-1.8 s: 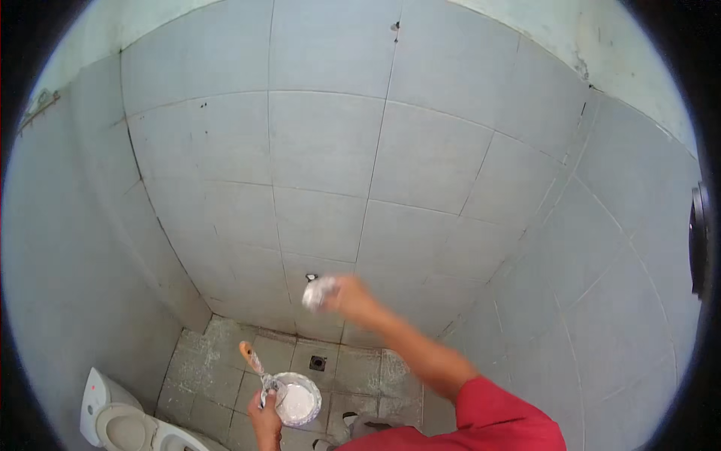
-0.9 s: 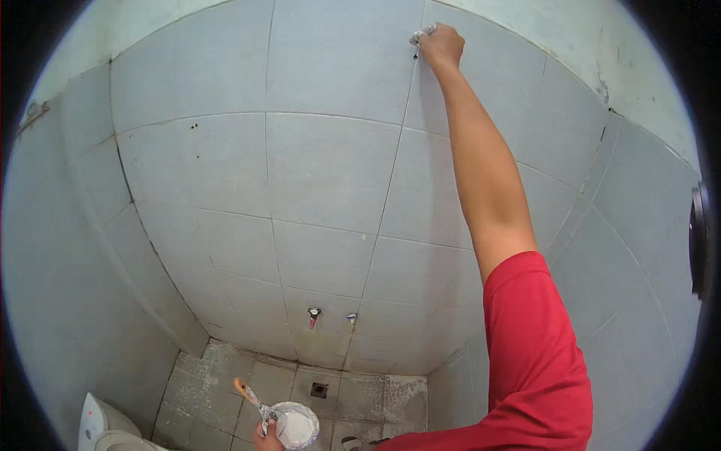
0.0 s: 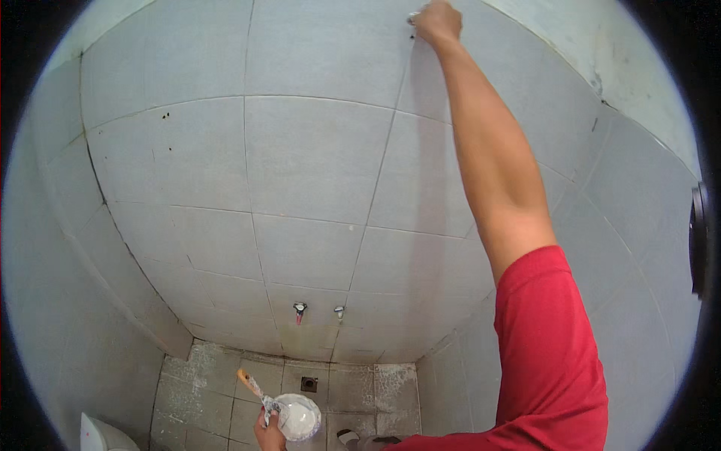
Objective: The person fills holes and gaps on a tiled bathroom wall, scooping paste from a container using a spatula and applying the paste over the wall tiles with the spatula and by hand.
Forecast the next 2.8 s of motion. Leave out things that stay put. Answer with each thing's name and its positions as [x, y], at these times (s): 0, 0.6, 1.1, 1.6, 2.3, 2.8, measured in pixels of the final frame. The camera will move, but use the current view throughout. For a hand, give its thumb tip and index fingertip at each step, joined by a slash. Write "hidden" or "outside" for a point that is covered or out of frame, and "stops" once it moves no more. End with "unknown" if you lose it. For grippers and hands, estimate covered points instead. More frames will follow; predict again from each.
right hand: [419, 19]/[430, 17] [416, 25]/[419, 24] [420, 22]/[426, 21] [415, 20]/[413, 18] [416, 19]/[417, 16] [418, 26]/[417, 23]

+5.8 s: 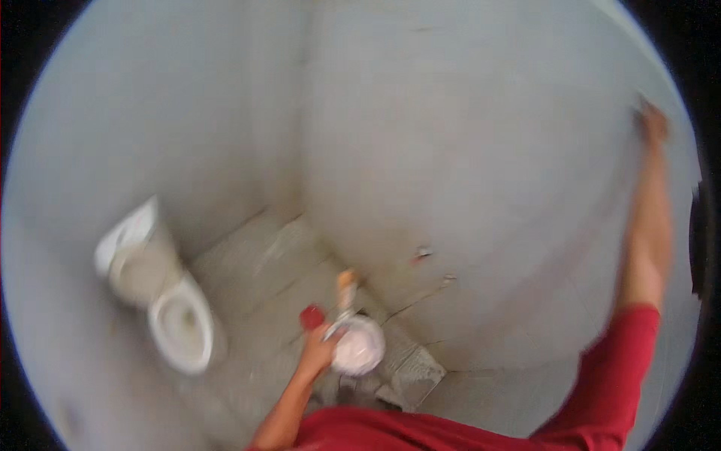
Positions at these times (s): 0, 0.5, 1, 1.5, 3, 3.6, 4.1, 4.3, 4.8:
round container of white paste: [356, 345] [353, 345] [377, 338] [323, 360] [297, 385] [301, 381] [299, 382] [269, 387] [281, 387]
spatula with orange handle: [345, 304] [346, 302] [370, 294] [299, 323] [278, 385] [285, 376] [281, 376] [245, 377] [258, 373]
small red plastic bowl: [312, 317] [312, 317] [312, 317] [312, 317] [296, 313] [306, 316] stops
left hand: [345, 330]/[347, 328] [340, 327]/[342, 323] [364, 318]/[363, 314] [305, 345]/[302, 341] [286, 386]/[285, 388] [289, 381]/[288, 381] [284, 386]/[281, 383] [259, 381]/[259, 381] [264, 381]/[266, 380]

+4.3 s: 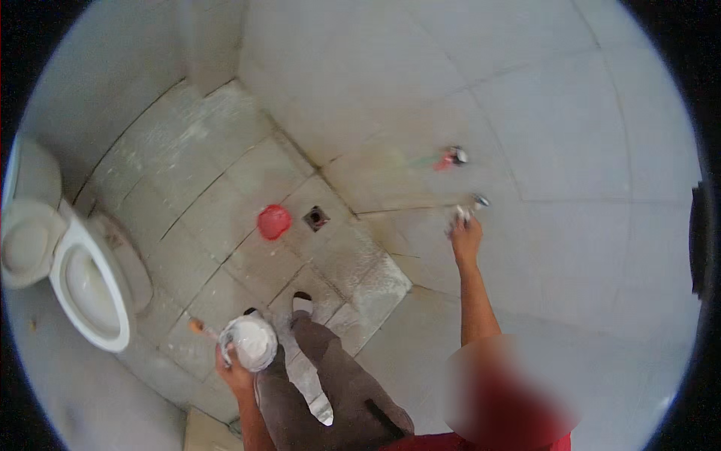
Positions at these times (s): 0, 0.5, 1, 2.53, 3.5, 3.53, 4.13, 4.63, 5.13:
round container of white paste: [250, 343] [270, 344] [260, 346] [288, 364] [275, 399] [268, 395] [182, 324] [181, 297] [187, 306]
spatula with orange handle: [214, 336] [233, 330] [225, 330] [231, 319] [520, 419] [572, 396] hidden hidden hidden
left hand: [237, 340]/[232, 334] [248, 344]/[245, 335] [240, 344]/[238, 335] [254, 358]/[250, 340] [263, 387]/[271, 364] [250, 382]/[259, 359] [143, 303]/[156, 281] [144, 274]/[158, 253] [148, 284]/[161, 262]
right hand: [467, 217]/[465, 220] [475, 162]/[478, 158] [472, 167]/[464, 147] [328, 347]/[334, 306] [502, 440]/[519, 423] [538, 428]/[564, 405] unknown

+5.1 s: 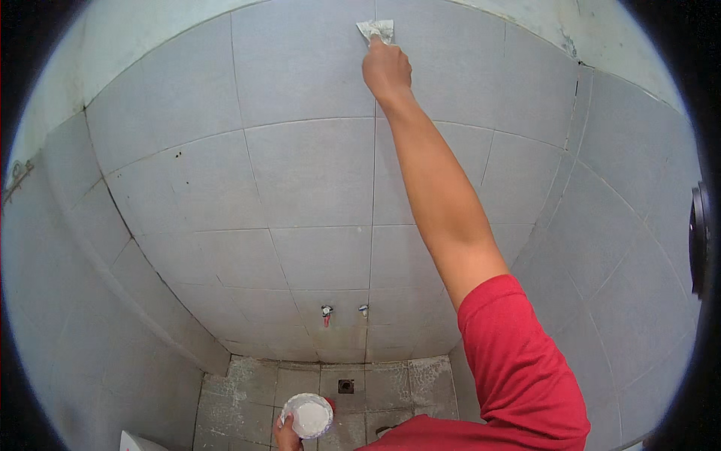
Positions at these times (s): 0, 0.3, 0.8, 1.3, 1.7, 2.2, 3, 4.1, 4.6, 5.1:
round container of white paste: [308, 416] [311, 419] [321, 418] [338, 407] [337, 405] [336, 402] [348, 386] [347, 391] [348, 393] [342, 389]
spatula with orange handle: [379, 38] [377, 57] [387, 28] [384, 27] [428, 77] [369, 365] [384, 358] [366, 399] [359, 403] [370, 393]
left hand: [286, 416]/[286, 411] [290, 418]/[290, 411] [302, 417]/[300, 413] [319, 404]/[317, 400] [318, 403]/[321, 397] [317, 398]/[329, 388] [320, 384]/[344, 369] [321, 388]/[344, 375] [322, 385]/[346, 375] [316, 386]/[341, 371]
right hand: [378, 56]/[376, 48] [385, 76]/[379, 66] [417, 35]/[393, 29] [416, 29]/[396, 29] [455, 101]/[431, 87] [382, 376]/[381, 349] [397, 375]/[394, 352] [383, 405]/[375, 391] [374, 415]/[363, 397] [378, 409]/[374, 390]

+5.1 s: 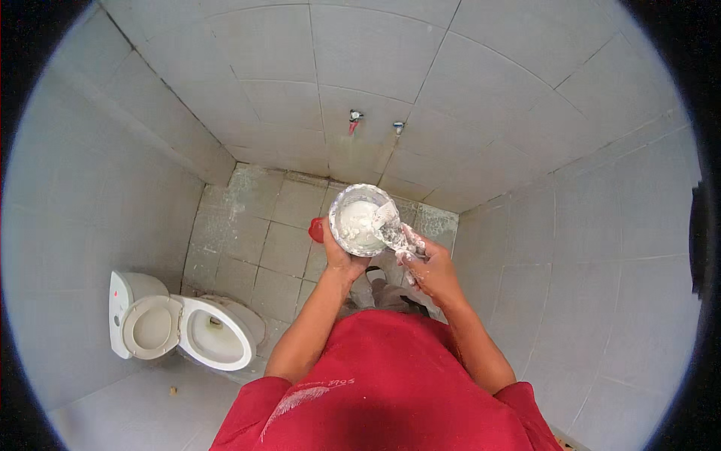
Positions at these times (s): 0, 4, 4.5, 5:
round container of white paste: [363, 220] hidden hidden [328, 198]
spatula with orange handle: [397, 235] [616, 121] [610, 115] [605, 108]
right hand: [402, 258]/[401, 232] [612, 97]/[610, 106] [612, 116]/[605, 114] [599, 111]/[597, 108]

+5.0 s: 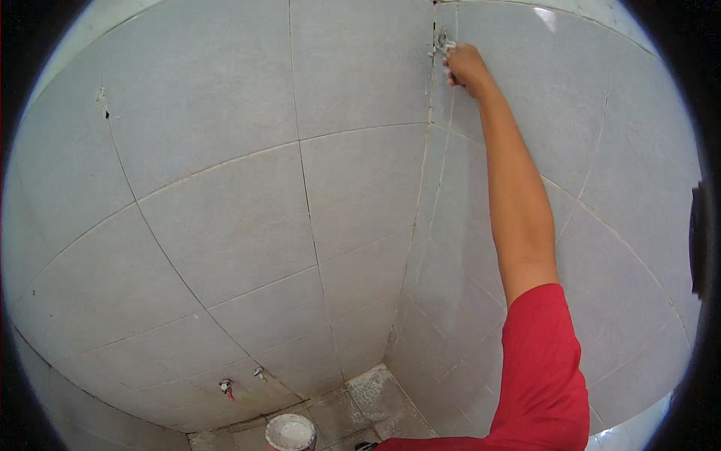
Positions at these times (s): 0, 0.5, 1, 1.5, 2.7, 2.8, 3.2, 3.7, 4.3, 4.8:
round container of white paste: [291, 433] [288, 435] [291, 432] [295, 431] [294, 431] [294, 432] [297, 432] [302, 430] [304, 427] [311, 429]
spatula with orange handle: [445, 47] [444, 70] [437, 72] [457, 75] [430, 72] [432, 69] [438, 92] [418, 63] [430, 70] [440, 55]
left hand: [264, 437]/[278, 423] [267, 432]/[281, 419] [270, 431]/[284, 420] [272, 435]/[286, 426] [269, 432]/[281, 422] [269, 432]/[282, 422] [269, 434]/[281, 424] [271, 430]/[283, 420] [273, 427]/[286, 416] [282, 433]/[294, 421]
right hand: [444, 55]/[439, 58] [443, 85]/[446, 72] [443, 82]/[445, 67] [447, 88]/[452, 73] [424, 96]/[431, 78] [426, 96]/[433, 78] [429, 106]/[440, 88] [420, 85]/[433, 64] [423, 97]/[432, 76] [427, 77]/[431, 54]

